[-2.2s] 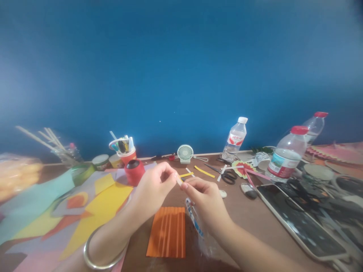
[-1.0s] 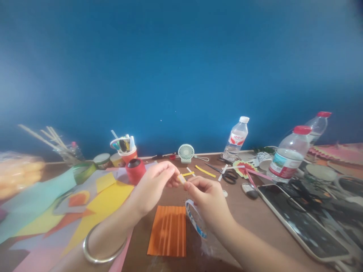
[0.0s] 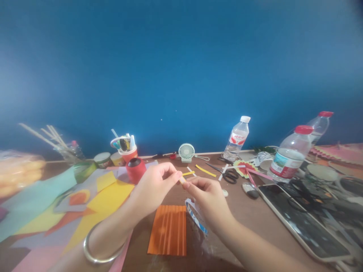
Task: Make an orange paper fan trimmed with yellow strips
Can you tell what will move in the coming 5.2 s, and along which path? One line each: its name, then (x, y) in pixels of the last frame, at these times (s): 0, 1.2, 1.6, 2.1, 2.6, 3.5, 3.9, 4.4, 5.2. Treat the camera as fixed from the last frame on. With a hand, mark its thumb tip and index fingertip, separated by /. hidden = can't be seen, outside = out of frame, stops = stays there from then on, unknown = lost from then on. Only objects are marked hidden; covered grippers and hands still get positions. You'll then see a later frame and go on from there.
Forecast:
yellow paper strip: (182, 180) (181, 173) (181, 173) (178, 173) stops
double-sided tape roll: (196, 218) (191, 213) (192, 214) (193, 218) (194, 216) (194, 213) (193, 211) (192, 208) (194, 211)
left hand: (180, 172)/(181, 182) (180, 173)/(181, 182) (181, 172)/(181, 180) (182, 173)/(176, 163) (182, 174)/(173, 170) (184, 176)/(176, 168) (181, 172)/(172, 167) (181, 170)/(172, 166) (182, 173)/(177, 169)

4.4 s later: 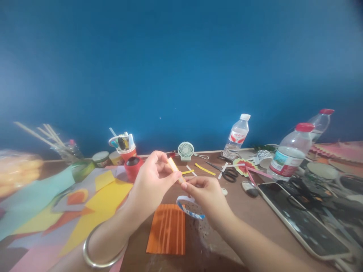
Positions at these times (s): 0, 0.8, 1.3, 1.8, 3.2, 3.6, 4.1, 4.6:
yellow paper strip: (175, 168) (176, 170) (177, 171) (174, 166) (162, 212) (165, 209) (169, 224) (174, 226)
double-sided tape roll: (191, 208) (193, 210) (194, 208) (191, 210) (200, 216) (193, 206) (185, 213) (190, 219)
left hand: (179, 169)/(170, 165) (181, 173)/(175, 168) (182, 175)/(174, 166) (180, 168)/(172, 158) (177, 184)/(179, 198) (185, 190)/(183, 193) (183, 203)/(182, 203) (183, 208)/(184, 203)
right hand: (181, 183)/(180, 189) (183, 181)/(182, 188) (182, 180)/(184, 189) (181, 184)/(183, 196) (194, 198)/(187, 199) (197, 179)/(192, 170) (216, 184)/(214, 184) (228, 175)/(228, 176)

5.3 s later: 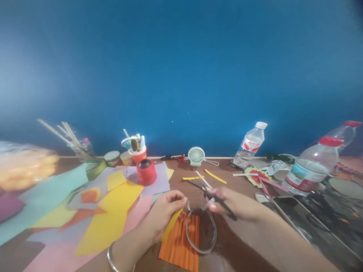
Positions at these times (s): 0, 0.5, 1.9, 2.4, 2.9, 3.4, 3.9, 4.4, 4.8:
yellow paper strip: (172, 224) (171, 219) (173, 224) (171, 233) stops
double-sided tape roll: (201, 230) (195, 224) stops
black-handled scissors: (214, 199) (204, 183) (191, 201) (191, 202) (192, 204) (192, 204) stops
white tape backing strip: (209, 203) (205, 204) (201, 196) (200, 196) (200, 197) stops
left hand: (187, 202)/(186, 204) (181, 201)/(181, 200) (182, 201)/(181, 208) (186, 208)/(183, 215) stops
right hand: (208, 206)/(209, 209) (209, 192)/(213, 180) (200, 219)/(213, 234) (204, 220)/(215, 235) (204, 221)/(216, 235) (204, 220)/(215, 234) stops

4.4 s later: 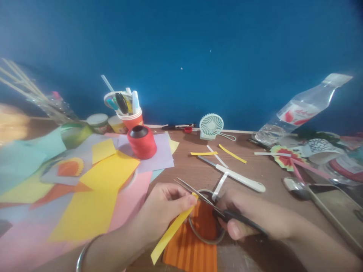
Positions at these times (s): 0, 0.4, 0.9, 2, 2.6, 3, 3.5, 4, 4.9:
yellow paper strip: (172, 230) (172, 230) (172, 230) (175, 230) (170, 181) (164, 189) (155, 203) stops
double-sided tape roll: (207, 217) (207, 217) (207, 217) (207, 217) (207, 217) (207, 217) (208, 222) (206, 216) (250, 175)
black-handled scissors: (217, 209) (217, 209) (217, 209) (219, 205) (237, 194) (249, 165) (260, 170) stops
orange pleated paper: (192, 240) (192, 240) (192, 240) (192, 240) (192, 240) (192, 240) hidden hidden (202, 240)
white tape backing strip: (220, 185) (220, 186) (220, 185) (221, 185) (223, 189) (230, 210) stops
left hand: (196, 197)/(191, 208) (196, 197)/(191, 207) (196, 196)/(190, 207) (196, 198)/(191, 207) (170, 176)/(173, 174) (181, 196)/(179, 196) unknown
right hand: (232, 230)/(240, 234) (232, 228)/(240, 235) (231, 226)/(241, 235) (231, 218)/(238, 232) (257, 194)/(236, 224) (248, 175)/(246, 169) (223, 183)/(212, 181) (210, 195)/(203, 192) (261, 148)/(259, 154)

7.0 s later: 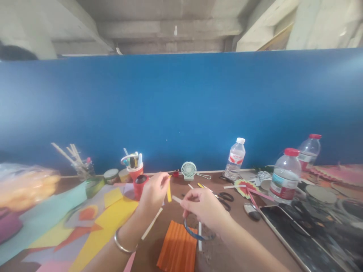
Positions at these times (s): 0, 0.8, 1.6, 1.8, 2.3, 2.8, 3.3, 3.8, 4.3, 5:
yellow paper strip: (169, 190) (186, 202) (187, 197) (187, 195) (187, 195) (188, 196) (188, 196) (188, 194) (187, 193) (185, 190)
double-sided tape roll: (198, 226) (185, 216) (187, 212) stops
left hand: (170, 181)/(171, 180) (183, 187)/(183, 188) (182, 187)/(187, 191) (182, 187)/(188, 188) (183, 188)/(188, 191) (183, 188)/(189, 188) (183, 188)/(189, 189) (185, 186)/(188, 188) (184, 185)/(188, 189) (176, 182)/(185, 187)
right hand: (182, 202)/(184, 208) (186, 190)/(189, 201) (187, 190)/(185, 199) (188, 189)/(186, 198) (188, 189)/(187, 197) (188, 189)/(187, 198) (188, 189)/(188, 198) (188, 189)/(187, 198) (187, 189)/(187, 198) (187, 190)/(186, 201)

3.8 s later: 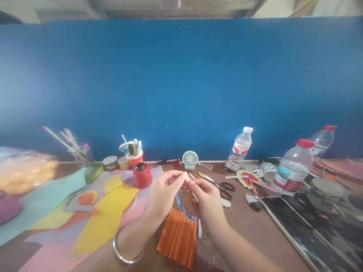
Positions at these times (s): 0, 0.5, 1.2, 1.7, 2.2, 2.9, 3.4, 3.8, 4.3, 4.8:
yellow paper strip: (189, 184) (189, 183) (186, 180) (185, 181) (185, 180) (181, 174) (182, 174) (182, 174) (177, 170) (179, 169)
double-sided tape roll: (188, 203) (188, 204) (189, 203) (189, 203) (189, 204) (190, 205) (191, 205) (191, 205) (192, 216) (195, 215)
left hand: (186, 176)/(190, 178) (185, 175)/(190, 178) (177, 171)/(186, 177) (181, 172)/(184, 179) (182, 173)/(186, 181) (182, 173)/(179, 171) (182, 172)/(178, 168) (186, 176)/(187, 183) (180, 170)/(181, 175) (181, 170)/(183, 178)
right hand: (190, 179)/(188, 188) (189, 179)/(188, 188) (188, 179)/(187, 191) (188, 180)/(185, 190) (187, 180)/(184, 190) (186, 182)/(183, 192) (186, 181)/(184, 191) (186, 181)/(184, 190) (184, 182)/(183, 195) (186, 182)/(184, 194)

